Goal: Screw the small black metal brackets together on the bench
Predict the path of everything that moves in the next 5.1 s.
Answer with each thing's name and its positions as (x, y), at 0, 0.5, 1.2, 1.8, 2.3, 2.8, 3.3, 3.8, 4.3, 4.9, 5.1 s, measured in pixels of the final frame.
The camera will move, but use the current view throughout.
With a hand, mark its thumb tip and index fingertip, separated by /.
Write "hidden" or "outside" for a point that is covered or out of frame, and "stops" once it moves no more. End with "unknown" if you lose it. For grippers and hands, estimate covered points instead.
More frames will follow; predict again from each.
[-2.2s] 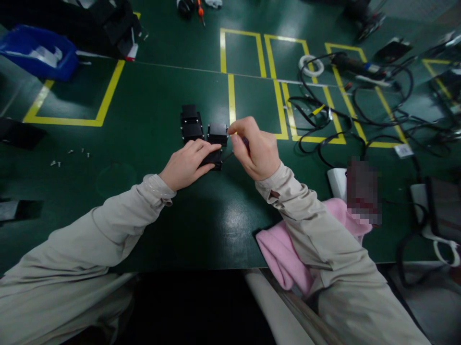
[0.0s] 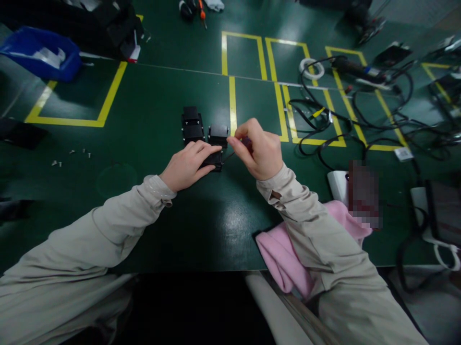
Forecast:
right hand: (228, 139)/(230, 138) (232, 136)/(228, 134) (231, 139)/(226, 137) (236, 135)/(225, 134) (235, 136)/(226, 135) (232, 139)/(227, 137) (232, 137)/(226, 136) (235, 134)/(226, 134) (233, 138)/(226, 137) (237, 135)/(226, 131) (233, 138)/(227, 135)

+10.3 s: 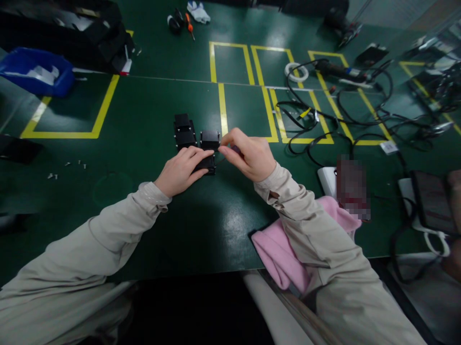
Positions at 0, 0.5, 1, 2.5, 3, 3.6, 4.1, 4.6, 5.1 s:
left hand: (206, 169)/(212, 153) (207, 169)/(212, 153) (207, 169)/(212, 153) (207, 169)/(212, 153) (207, 169)/(212, 152) (207, 168)/(212, 152) (205, 168)/(212, 152) (212, 171)/(212, 162) (212, 167)/(213, 162)
right hand: (221, 148)/(219, 144) (226, 143)/(219, 138) (223, 145)/(220, 141) (225, 145)/(219, 139) (224, 144)/(221, 141) (226, 144)/(222, 140) (224, 146)/(221, 139) (232, 147)/(222, 130) (231, 150)/(223, 131)

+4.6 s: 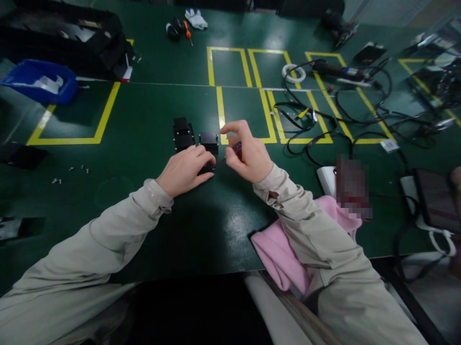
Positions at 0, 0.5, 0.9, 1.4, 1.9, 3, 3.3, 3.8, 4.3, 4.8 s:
small screwdriver with purple handle: (236, 149) (236, 150) (235, 149) (233, 149) (234, 149) (232, 150) (233, 150) (232, 153) (240, 146) (235, 139)
left hand: (211, 173)/(211, 164) (211, 169)/(212, 164) (213, 166)/(212, 160) (213, 166)/(212, 159) (212, 169)/(212, 162) (213, 169)/(212, 163) (211, 169)/(211, 162) (214, 167)/(211, 162) (213, 167)/(211, 164) (141, 154)/(137, 154)
right hand: (229, 149)/(220, 133) (229, 152)/(220, 134) (226, 151)/(219, 135) (221, 148)/(217, 142) (221, 147)/(217, 141) (220, 149)/(216, 140) (224, 151)/(216, 139) (224, 153)/(214, 140) (237, 136)/(232, 131) (236, 125)/(240, 131)

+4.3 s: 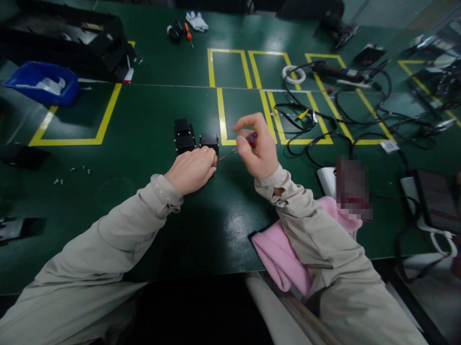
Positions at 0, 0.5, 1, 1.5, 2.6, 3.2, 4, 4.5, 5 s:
small screwdriver with purple handle: (241, 147) (235, 140) (232, 144) (234, 143) (242, 136) (233, 144) (230, 145) (229, 150) (228, 153)
left hand: (213, 168)/(212, 165) (142, 154)/(138, 155) unknown
right hand: (238, 136)/(233, 132) (236, 126)/(241, 132) (231, 132)/(237, 138) (233, 130)/(240, 135) (244, 122)/(240, 132) (228, 135)/(228, 143) (219, 139)/(224, 143) (219, 135)/(222, 139) (218, 140)/(217, 139)

